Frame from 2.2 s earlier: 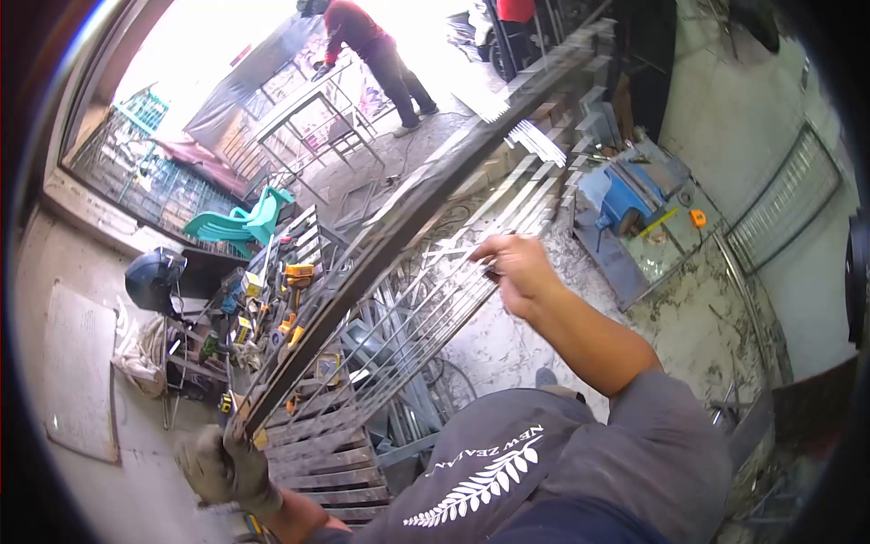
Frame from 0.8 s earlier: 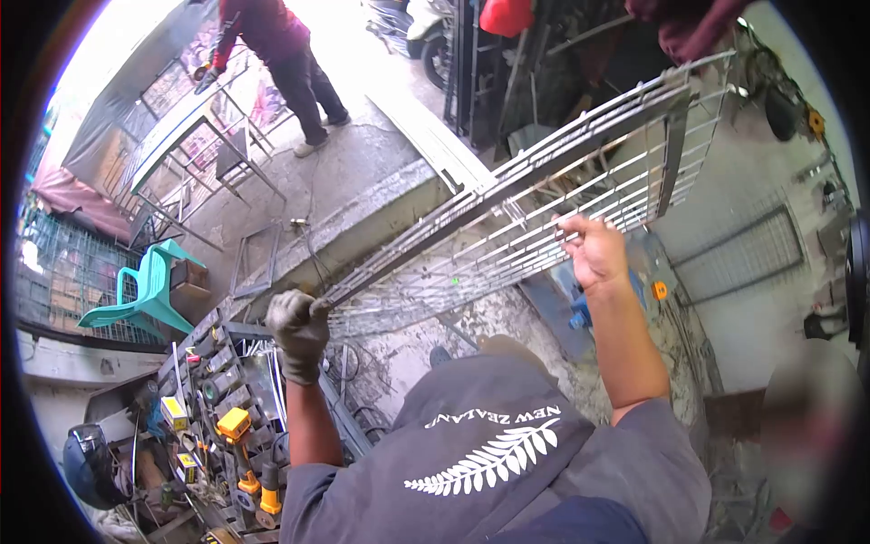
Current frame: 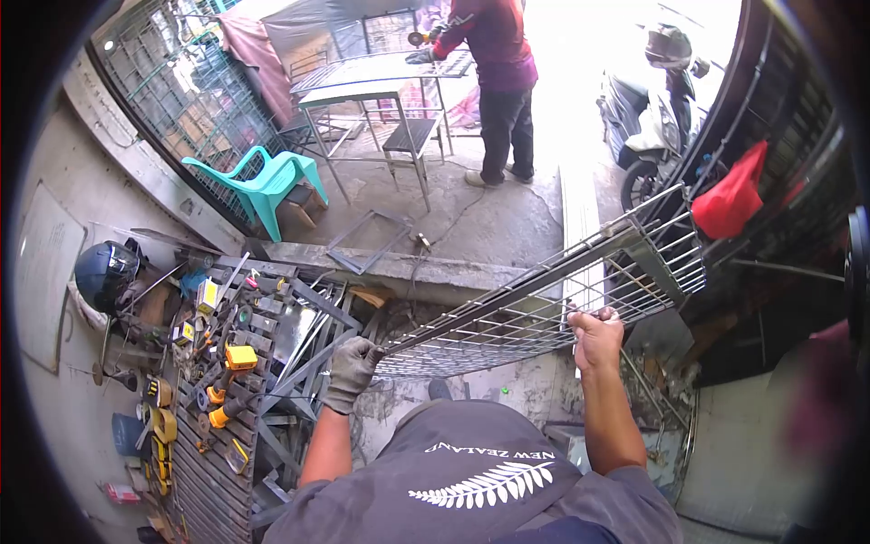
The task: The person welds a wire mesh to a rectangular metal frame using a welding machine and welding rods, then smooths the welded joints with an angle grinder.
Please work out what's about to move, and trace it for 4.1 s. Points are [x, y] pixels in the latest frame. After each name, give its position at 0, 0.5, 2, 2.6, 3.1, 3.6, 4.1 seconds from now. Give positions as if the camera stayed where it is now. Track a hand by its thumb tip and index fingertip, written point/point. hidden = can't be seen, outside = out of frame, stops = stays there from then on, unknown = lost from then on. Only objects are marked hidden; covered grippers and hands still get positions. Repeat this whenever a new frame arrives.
wide metal frame with wire mesh and tabs: [530, 310] [466, 206] [425, 134] [438, 121] [469, 119] [462, 105] [474, 78]
left hand: [386, 352]/[375, 355] [369, 267]/[371, 282] [362, 318]/[367, 331] [372, 327]/[378, 345] [371, 294]/[371, 304] [383, 88]/[370, 71] [455, 16]/[441, 19]
right hand: [572, 315]/[601, 311] [523, 172]/[523, 181] [443, 42]/[445, 33] [461, 58]/[462, 65] [503, 71]/[507, 81] [471, 64]/[472, 74] [469, 58]/[472, 72]

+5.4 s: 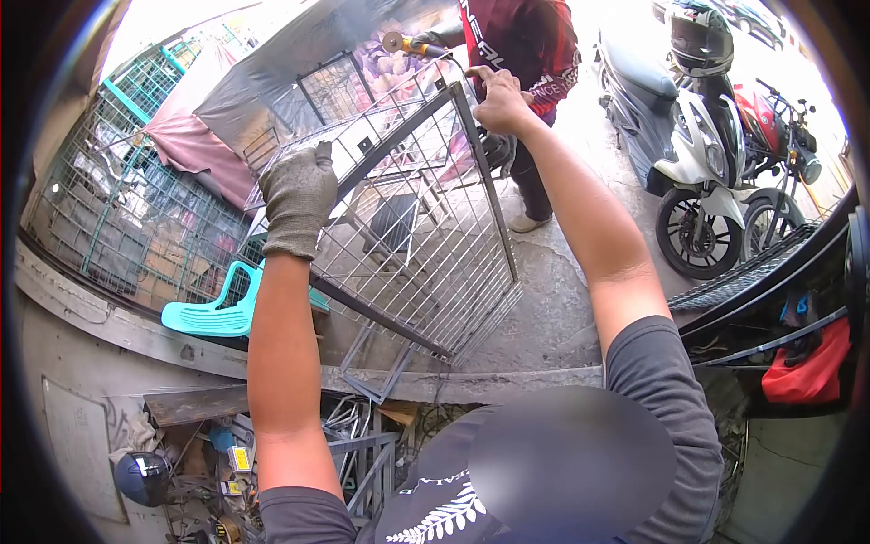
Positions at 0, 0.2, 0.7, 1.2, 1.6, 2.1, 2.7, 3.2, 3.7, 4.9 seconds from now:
wide metal frame with wire mesh and tabs: [415, 224] [414, 223] [407, 227] [408, 228] [416, 240] [450, 356] [454, 537] outside hidden outside
left hand: [325, 145]/[311, 164] [326, 142]/[311, 166] [326, 143]/[312, 168] [326, 143]/[311, 164] [323, 168]/[307, 190] [264, 307]/[262, 319] unknown
right hand: [484, 109]/[471, 73] [482, 110]/[466, 74] [494, 93]/[477, 60] [447, 108]/[437, 83] [438, 253]/[455, 203] [409, 331]/[463, 307] [397, 511]/outside unknown

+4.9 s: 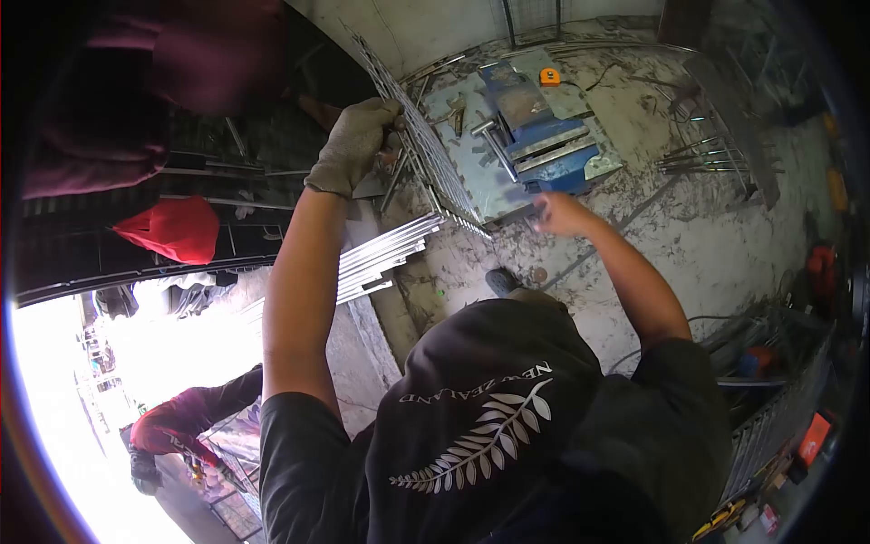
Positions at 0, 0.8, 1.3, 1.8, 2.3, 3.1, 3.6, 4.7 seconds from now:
wide metal frame with wire mesh and tabs: [424, 156] [451, 157] [462, 181] [470, 187] [441, 170] [429, 172] [416, 174] [418, 168]
left hand: [396, 107]/[402, 116] [438, 68]/[445, 76] [449, 117]/[462, 126] [463, 116]/[478, 123] [383, 100]/[390, 108] [392, 135]/[405, 142] [372, 140]/[395, 153] [400, 136]/[414, 137]
right hand: [538, 230]/[537, 204] [594, 300]/[605, 293] [561, 341]/[568, 340] [554, 362]/[568, 359] [540, 396]/[545, 398] [585, 360]/[595, 358] [605, 368]/[613, 364] [670, 303]/[676, 298]

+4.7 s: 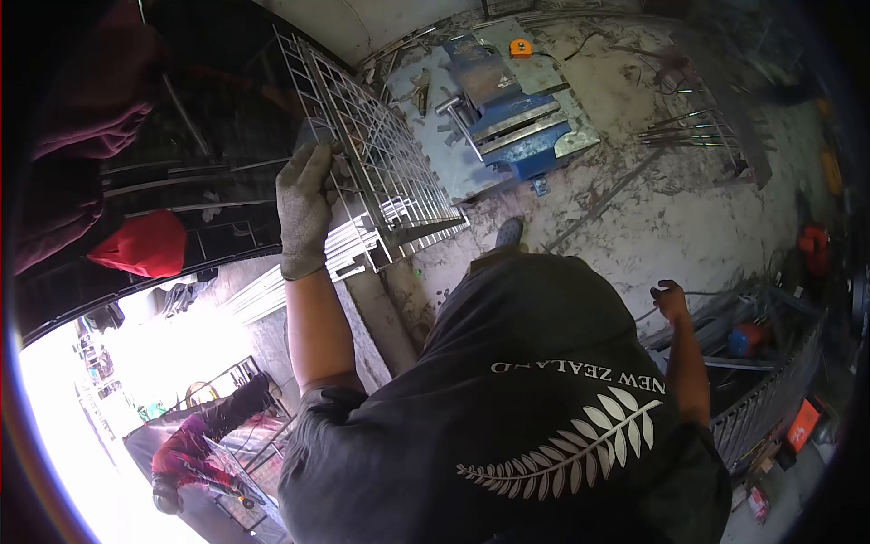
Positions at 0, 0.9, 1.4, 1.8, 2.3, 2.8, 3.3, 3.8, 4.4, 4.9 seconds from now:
wide metal frame with wire mesh and tabs: [374, 156] [359, 155] [396, 138] [381, 138] stops
left hand: [323, 143]/[340, 140] [332, 107]/[312, 147] outside [574, 8]/outside [597, 39]/[573, 35] [634, 26]/[630, 29] [676, 29]/[673, 34] [704, 46]/[701, 51] [710, 26]/[711, 34] [708, 20]/[710, 26]
right hand: [650, 290]/[656, 283] [721, 312]/[724, 314] [719, 237]/[718, 235] [742, 154]/[743, 157] outside unknown

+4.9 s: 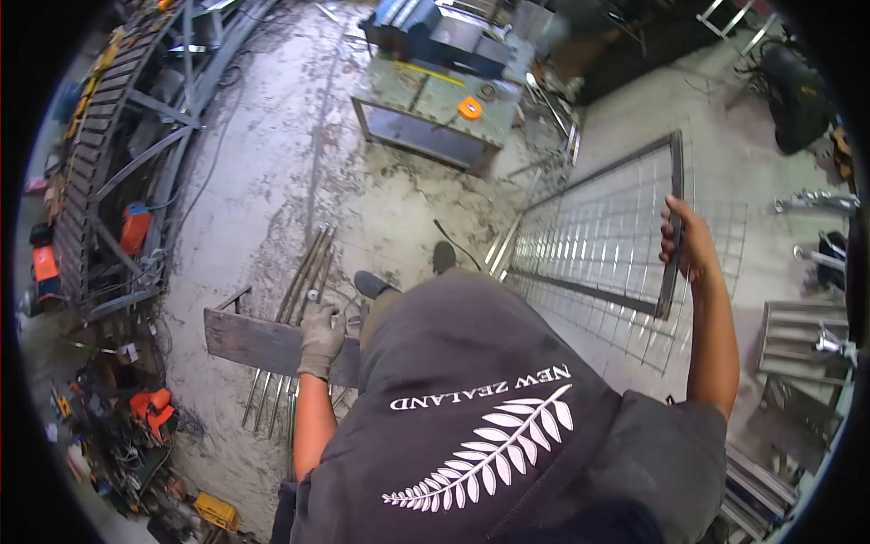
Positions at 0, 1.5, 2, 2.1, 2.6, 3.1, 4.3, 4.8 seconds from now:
narrow metal frame with wire mesh: [605, 238] [290, 33] [188, 107] [183, 117] [153, 136] [129, 133] [115, 145] [115, 141]
left hand: [342, 317]/[336, 310] [174, 204]/[192, 207] [95, 194]/[105, 198] [92, 191]/[100, 195] [90, 176]/[94, 176] [75, 169]/[78, 168] [71, 185]/[74, 184] [67, 189]/[73, 187]

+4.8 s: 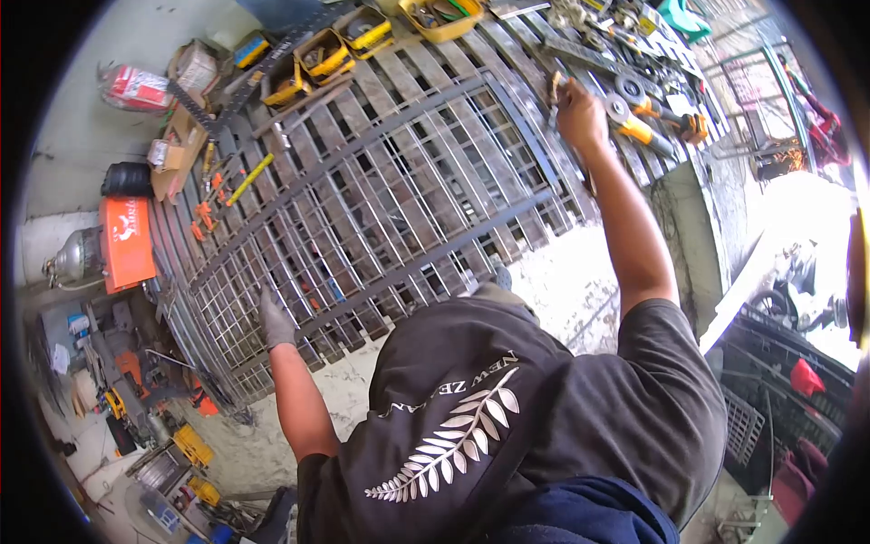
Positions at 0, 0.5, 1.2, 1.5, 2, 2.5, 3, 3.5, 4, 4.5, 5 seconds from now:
orange and black cordless angle grinder: [662, 112] [662, 112] [662, 112] [662, 112] [662, 112] [662, 112] [658, 108] [691, 92] [707, 191] [693, 234] [650, 199]
left hand: [261, 283]/[276, 281] [274, 316]/[265, 316] [479, 439]/[478, 444] [455, 411]/[448, 409] [499, 427]/[499, 430] [466, 405]/[469, 408] [546, 341]/[530, 341] [555, 340]/[541, 340] [515, 264]/[500, 250] [423, 182]/[403, 163] [414, 177]/[401, 163]
right hand: [564, 96]/[560, 93] [644, 160]/[646, 159] [620, 296]/[616, 293] [627, 283]/[623, 269] [658, 362]/[654, 342] [674, 245]/[676, 227] [668, 117]/[660, 104] [698, 102]/[694, 86] [708, 214]/[700, 185] [697, 240]/[676, 220] [666, 179]/[639, 182]

